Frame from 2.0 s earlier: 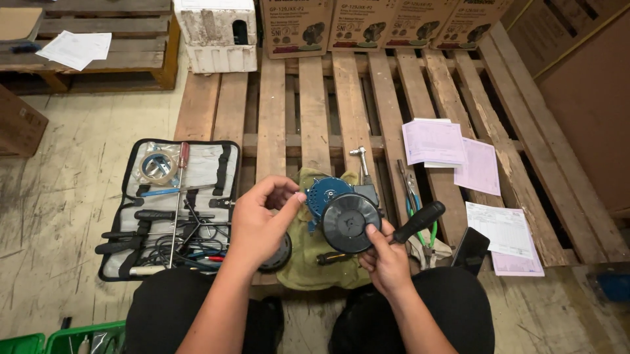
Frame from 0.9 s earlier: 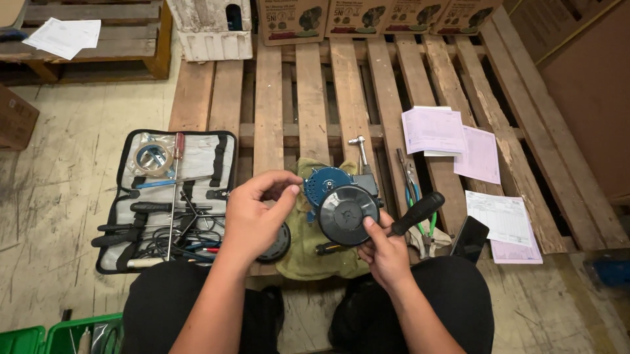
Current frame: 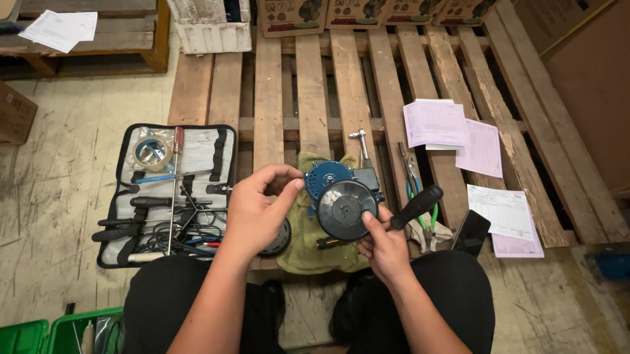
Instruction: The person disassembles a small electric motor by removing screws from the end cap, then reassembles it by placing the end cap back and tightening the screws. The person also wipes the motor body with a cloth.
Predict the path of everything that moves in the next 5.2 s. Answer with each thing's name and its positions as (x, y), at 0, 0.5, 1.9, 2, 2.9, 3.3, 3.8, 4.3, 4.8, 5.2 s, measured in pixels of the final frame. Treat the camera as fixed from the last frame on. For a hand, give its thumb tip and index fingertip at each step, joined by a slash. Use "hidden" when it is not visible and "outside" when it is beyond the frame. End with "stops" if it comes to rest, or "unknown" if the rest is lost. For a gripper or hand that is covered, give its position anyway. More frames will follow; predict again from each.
black round plastic motor fan: (348, 210) (346, 211) (342, 215) (340, 220) (292, 226) (287, 190) (291, 190) (293, 189) (320, 190) (330, 191)
large black-handled screwdriver: (411, 210) (411, 211) (410, 219) (408, 228) (489, 235) (381, 149) (327, 176) (321, 181) (356, 155) (347, 161)
left hand: (297, 186)/(299, 178) (302, 191)/(302, 181) (308, 185)/(321, 187) (308, 189)/(320, 190) (298, 198)/(318, 184) (262, 170)/(270, 171) (263, 170)/(271, 171) (264, 170)/(270, 171) (290, 170)/(297, 171) (308, 176)/(309, 176)
right hand: (365, 213)/(359, 209) (365, 216)/(359, 211) (368, 230)/(358, 220) (365, 242)/(352, 222) (397, 226)/(385, 223) (355, 174)/(359, 175) (329, 196)/(333, 195) (328, 196)/(336, 198) (336, 184)/(343, 185) (340, 188)/(355, 198)

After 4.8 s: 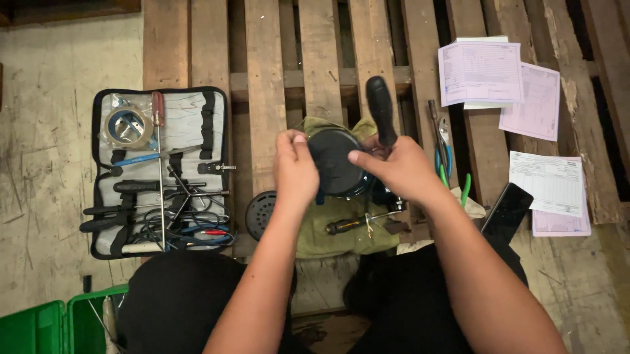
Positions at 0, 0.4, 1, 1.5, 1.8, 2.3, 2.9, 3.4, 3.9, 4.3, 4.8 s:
large black-handled screwdriver: (382, 116) (369, 122) (361, 131) (361, 127) (357, 128) (371, 105) (359, 117) (327, 148) (317, 151) (324, 142) (321, 149)
left hand: (296, 137)/(304, 137) (319, 147)/(320, 147) (317, 149)/(319, 148) (322, 148)/(319, 151) (325, 148)/(321, 151) (316, 145)/(317, 148) (320, 145)/(320, 146) (319, 155)/(317, 154) (316, 157)/(316, 152) (317, 158)/(316, 146) (307, 150)/(305, 141)
right hand: (354, 157)/(363, 155) (359, 158)/(378, 167) (357, 161)/(376, 170) (356, 158)/(376, 161) (354, 160)/(376, 150) (361, 141)/(368, 141) (357, 155)/(377, 150) (348, 170)/(361, 167) (342, 170)/(352, 163) (344, 166)/(357, 160) (347, 162)/(354, 158)

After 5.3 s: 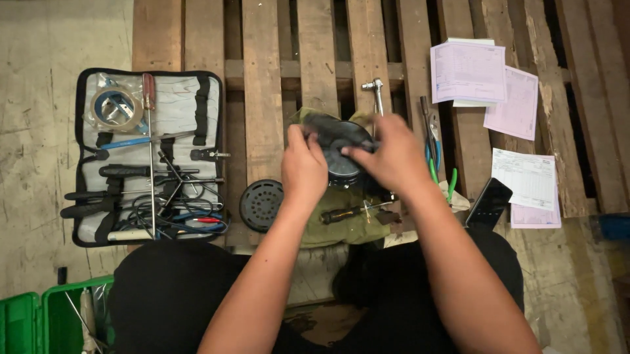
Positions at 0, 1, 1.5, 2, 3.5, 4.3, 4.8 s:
black round plastic motor fan: (343, 150) (315, 140) (316, 148) (277, 121) (342, 140) (345, 150) (344, 150)
large black-handled screwdriver: (340, 131) (435, 136) (467, 177) (367, 115) (387, 96) (368, 112) (369, 110)
left hand: (312, 141)/(301, 132) (322, 133)/(333, 145) (336, 142)/(339, 153) (301, 110)/(307, 118) (300, 132)/(304, 132) (314, 138)/(314, 138) (314, 140)/(314, 140)
right hand: (352, 151)/(364, 134) (385, 165)/(384, 152) (423, 157)/(374, 157) (364, 145)/(368, 148) (368, 130)/(376, 143) (347, 145)/(373, 145) (340, 145)/(372, 142)

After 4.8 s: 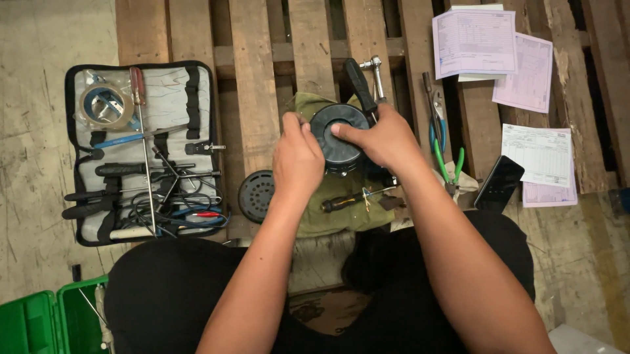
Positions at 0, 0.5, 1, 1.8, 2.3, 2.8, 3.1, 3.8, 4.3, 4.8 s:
black round plastic motor fan: (338, 134) (338, 135) (338, 135) (337, 134) (339, 134) (336, 137) (336, 135) (281, 115) (249, 129) (236, 146)
large black-handled screwdriver: (361, 89) (360, 86) (364, 89) (357, 90) (354, 89) (346, 98) (352, 91) (368, 48) (325, 114) (329, 118)
left hand: (304, 125)/(305, 125) (303, 125)/(304, 127) (304, 122)/(303, 126) (306, 125)/(305, 123) (327, 127)/(323, 129) (328, 128)/(322, 131) (324, 122)/(320, 126) (261, 93)/(264, 99) (254, 113)/(269, 96) (264, 101)/(271, 99)
right hand: (332, 129)/(367, 123) (331, 131)/(364, 123) (333, 131)/(363, 125) (329, 132)/(357, 129) (333, 131)/(358, 127) (334, 136)/(358, 132) (341, 128)/(363, 132) (350, 91)/(356, 104) (337, 143)/(352, 146) (342, 144)/(349, 146)

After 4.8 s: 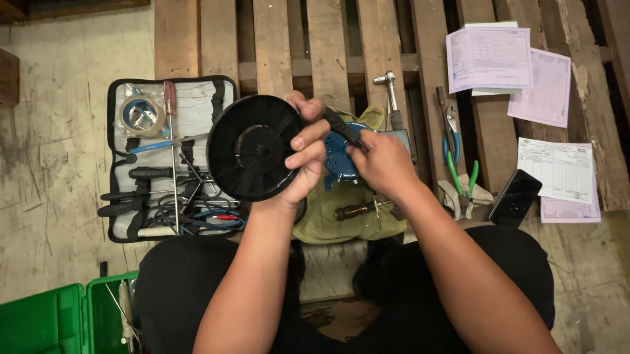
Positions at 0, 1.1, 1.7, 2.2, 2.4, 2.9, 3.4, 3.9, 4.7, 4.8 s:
black round plastic motor fan: (256, 148) (349, 147) (350, 145) (351, 145) (350, 144) (350, 140) (347, 141) (346, 137) stops
large black-handled screwdriver: (342, 128) (371, 101) (370, 100) (368, 99) (365, 98) (366, 97) (326, 133) (326, 146) stops
left hand: (283, 109)/(289, 107) (319, 120)/(317, 126) (321, 117)/(319, 123) (323, 120)/(320, 126) (322, 119)/(322, 124) (309, 116)/(315, 126) (290, 122)/(297, 132) (263, 122)/(277, 132) (272, 127)/(286, 137) (280, 127)/(293, 137)
right hand: (354, 152)/(360, 155) (354, 142)/(377, 145) (353, 135)/(379, 139) (355, 134)/(380, 134) (355, 134)/(380, 130) (358, 132)/(384, 121) (354, 147)/(358, 139) (358, 149)/(350, 138) (352, 138)/(358, 133) (355, 141)/(360, 134)

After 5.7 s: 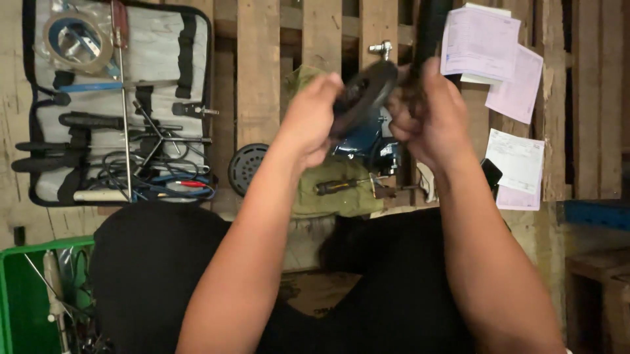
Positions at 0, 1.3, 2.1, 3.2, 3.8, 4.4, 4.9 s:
black round plastic motor fan: (363, 98) (370, 83) (350, 119) (353, 124) (351, 123) (359, 120) (359, 121)
large black-handled screwdriver: (428, 39) (421, 59) (375, 72) (375, 80) (377, 87) (474, 53) (462, 60)
left hand: (334, 80)/(345, 88) (331, 72)/(346, 73) (333, 86)/(328, 91) (340, 88)/(333, 92) (338, 93)/(335, 86) (352, 120)/(358, 108) (349, 125)/(356, 117)
right hand: (422, 71)/(411, 92) (410, 101)/(397, 108) (363, 116)/(373, 121) (362, 122)/(386, 131) (363, 122)/(394, 120) (466, 71)/(465, 67) (457, 69)/(455, 66)

